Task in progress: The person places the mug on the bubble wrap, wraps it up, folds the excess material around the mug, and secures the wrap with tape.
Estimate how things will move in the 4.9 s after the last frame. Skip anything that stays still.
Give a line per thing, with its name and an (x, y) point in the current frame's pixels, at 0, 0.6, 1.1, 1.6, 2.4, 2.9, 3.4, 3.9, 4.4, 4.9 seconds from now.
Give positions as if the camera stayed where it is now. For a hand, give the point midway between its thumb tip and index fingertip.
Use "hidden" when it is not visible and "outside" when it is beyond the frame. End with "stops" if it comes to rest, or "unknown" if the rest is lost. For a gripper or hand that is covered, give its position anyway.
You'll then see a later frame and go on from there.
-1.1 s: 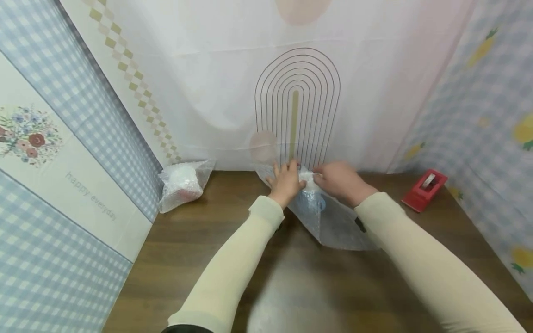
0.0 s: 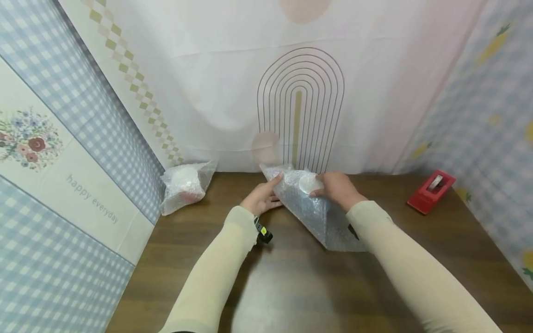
clear bubble wrap sheet: (315, 207) (319, 210) (322, 208) (327, 209) (322, 208) (322, 207) (334, 204) (329, 200) (315, 203) (311, 204)
left hand: (283, 179) (297, 172) (312, 184) (313, 191) (308, 187) (313, 188) (317, 194) (318, 194) (315, 183) (312, 192)

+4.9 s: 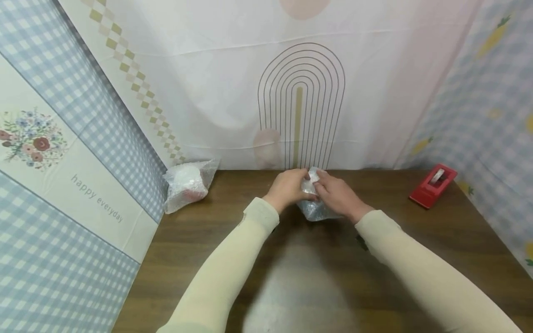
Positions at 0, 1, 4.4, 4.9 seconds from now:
clear bubble wrap sheet: (314, 200) (316, 198) (322, 191) (323, 191)
right hand: (317, 186) (318, 181) (432, 183) (421, 191)

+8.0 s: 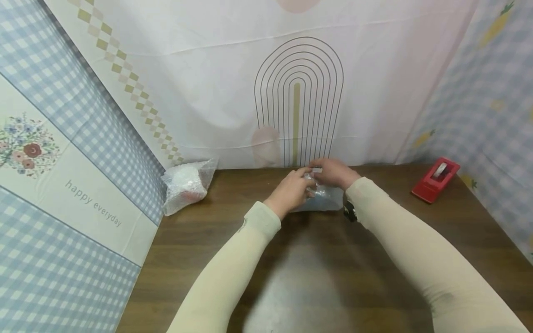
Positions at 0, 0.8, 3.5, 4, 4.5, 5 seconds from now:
right hand: (312, 168) (333, 172) unknown

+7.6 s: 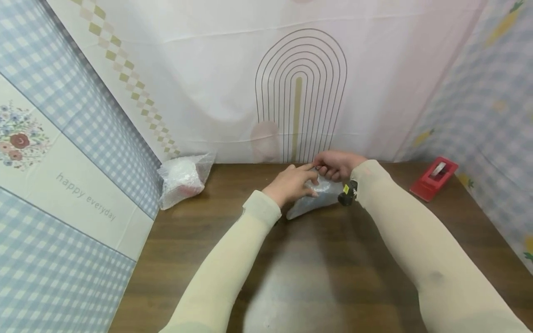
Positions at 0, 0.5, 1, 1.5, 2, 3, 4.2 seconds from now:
left hand: (319, 192) (319, 191) (317, 192) (318, 191) (318, 191) (323, 180) (332, 181)
right hand: (318, 166) (315, 171) (326, 165) (325, 185) (324, 192) (329, 195) (363, 208)

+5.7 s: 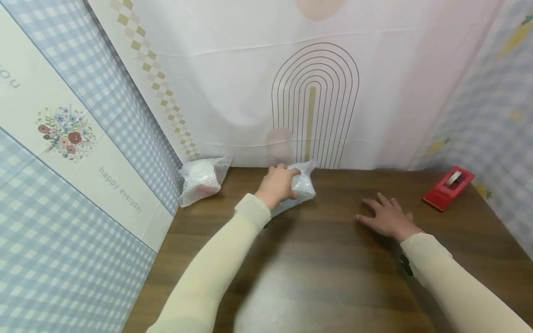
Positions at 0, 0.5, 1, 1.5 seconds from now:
clear bubble wrap sheet: (298, 186) (264, 182) (247, 179) hidden
left hand: (300, 183) (266, 176) (248, 173) unknown
right hand: (362, 209) (368, 211) (372, 212) unknown

